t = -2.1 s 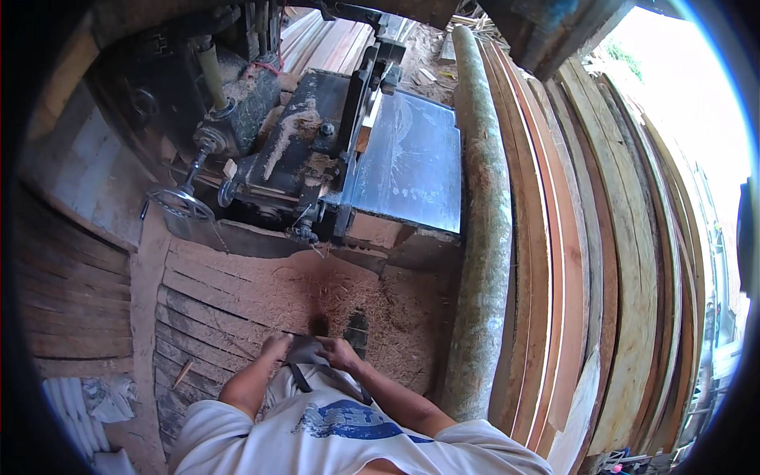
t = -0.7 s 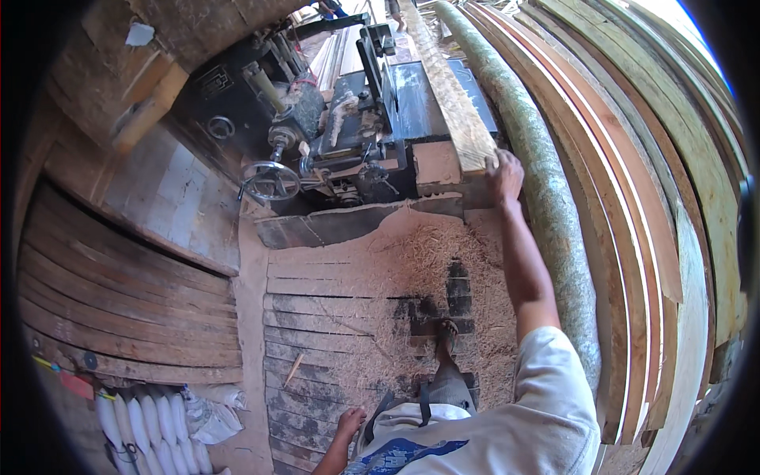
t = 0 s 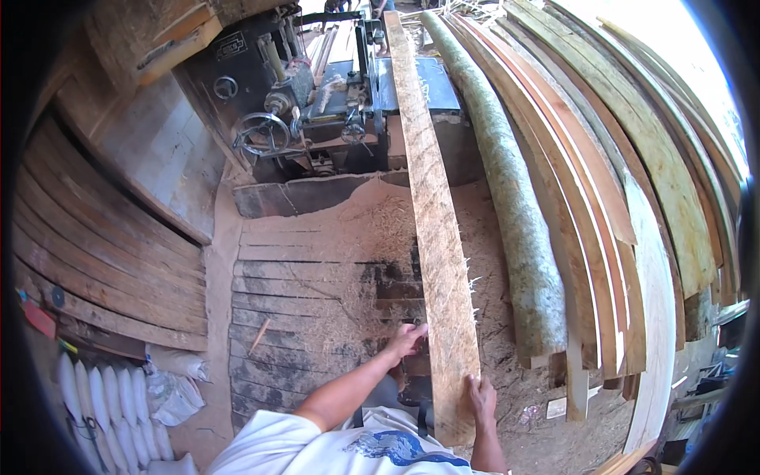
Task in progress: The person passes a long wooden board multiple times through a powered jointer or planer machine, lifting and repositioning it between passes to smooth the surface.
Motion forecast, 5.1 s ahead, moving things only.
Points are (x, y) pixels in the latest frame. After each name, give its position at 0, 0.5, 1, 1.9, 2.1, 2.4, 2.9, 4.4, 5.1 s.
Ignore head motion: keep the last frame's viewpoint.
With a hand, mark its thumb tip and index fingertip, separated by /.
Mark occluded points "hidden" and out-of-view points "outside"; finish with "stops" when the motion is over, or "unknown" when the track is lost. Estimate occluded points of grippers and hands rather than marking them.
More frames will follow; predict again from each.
long rough-sawn tan board: (432, 214) (444, 284) (403, 409) outside outside outside outside (431, 470) (433, 396)
left hand: (427, 327)/(425, 333) (435, 403)/(440, 393) outside outside outside outside unknown
right hand: (471, 377)/(480, 378) (472, 407)/(479, 392) outside/(413, 472) outside outside outside outside outside outside

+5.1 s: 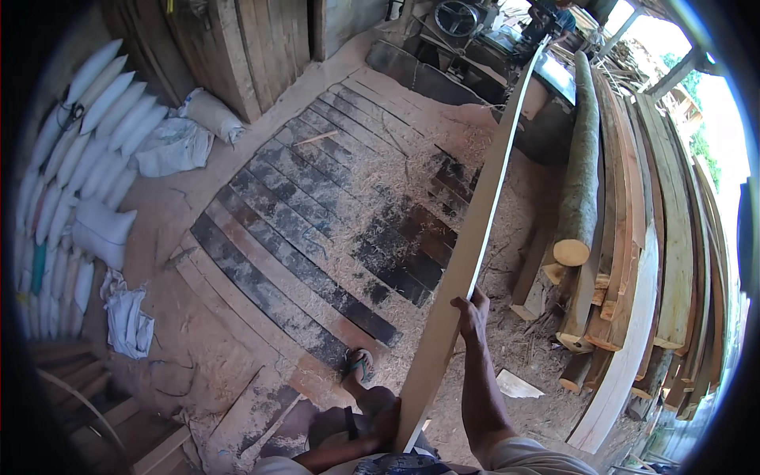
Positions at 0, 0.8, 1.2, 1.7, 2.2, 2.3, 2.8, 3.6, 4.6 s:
long rough-sawn tan board: (477, 226) (525, 124) (533, 82) (538, 59) (545, 35) (547, 35) (548, 30) (557, 20) (556, 27)
left hand: (396, 401)/(400, 410) (437, 316)/(441, 338) (457, 263)/(458, 288) (473, 210)/(475, 232) (481, 149)/(487, 166) (486, 141)/(493, 155) (510, 88)/(510, 100) (500, 97)/(495, 105) (485, 117)/(474, 120)
right hand: (457, 301)/(457, 285) (491, 204)/(490, 196) (501, 160)/(501, 155) (509, 123)/(509, 122) (515, 84)/(517, 85) (517, 82)/(521, 86) (516, 88)/(519, 90) (521, 68)/(526, 73) (515, 102)/(517, 117)

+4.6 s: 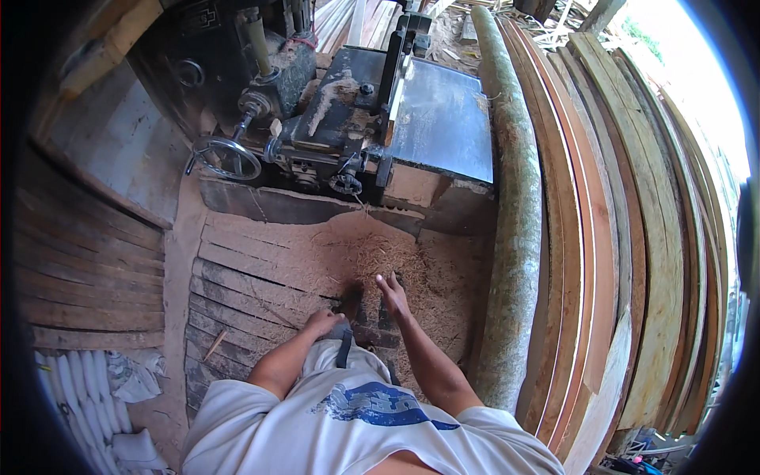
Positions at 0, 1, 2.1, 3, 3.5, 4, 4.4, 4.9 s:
long pinkish board with split end: (579, 208) (579, 208) (579, 208) (579, 208) (581, 321) (516, 419) (464, 353) (428, 321)
left hand: (344, 321)/(335, 324) (350, 315)/(339, 316) (287, 415)/(286, 421) (443, 438)/(437, 437) (426, 457)/(413, 455) outside/(468, 457) (402, 430)/(402, 420) (349, 430)/(351, 419)
right hand: (379, 278)/(395, 274) (409, 381)/(416, 390) (386, 442)/(384, 444) (561, 445)/(551, 450) (556, 424)/(552, 425) (478, 461)/(469, 455) (417, 429)/(428, 422) (360, 431)/(376, 429)

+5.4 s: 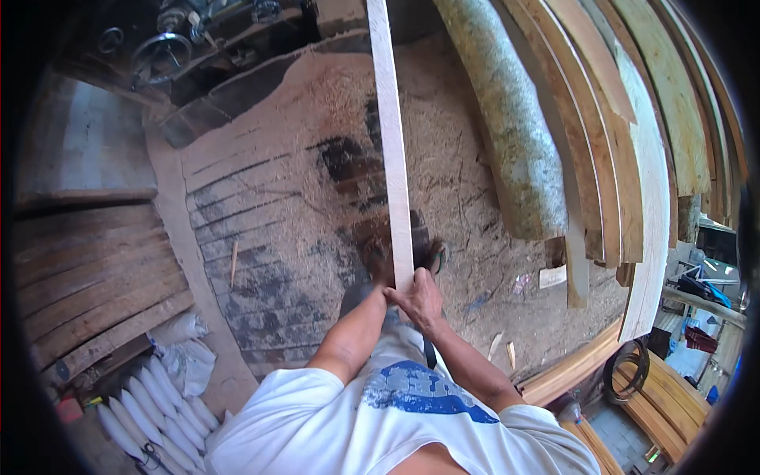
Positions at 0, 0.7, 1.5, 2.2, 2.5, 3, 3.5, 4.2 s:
long pinkish board with split end: (389, 119) (388, 193) (406, 199) (407, 189) (410, 193) (415, 149) (406, 71) outside
left hand: (391, 242)/(410, 255) (376, 285)/(399, 288) (431, 309)/(421, 294) (434, 305)/(425, 292) (433, 309)/(425, 293) (438, 300)/(428, 294) (333, 231)/(322, 236) (278, 9)/(267, 10)
right hand: (391, 292)/(418, 280) (420, 327)/(424, 315) (442, 317)/(438, 303) (447, 317)/(443, 304) (449, 327)/(441, 304) (465, 314)/(460, 301) (493, 255)/(495, 250) (284, 33)/(288, 37)

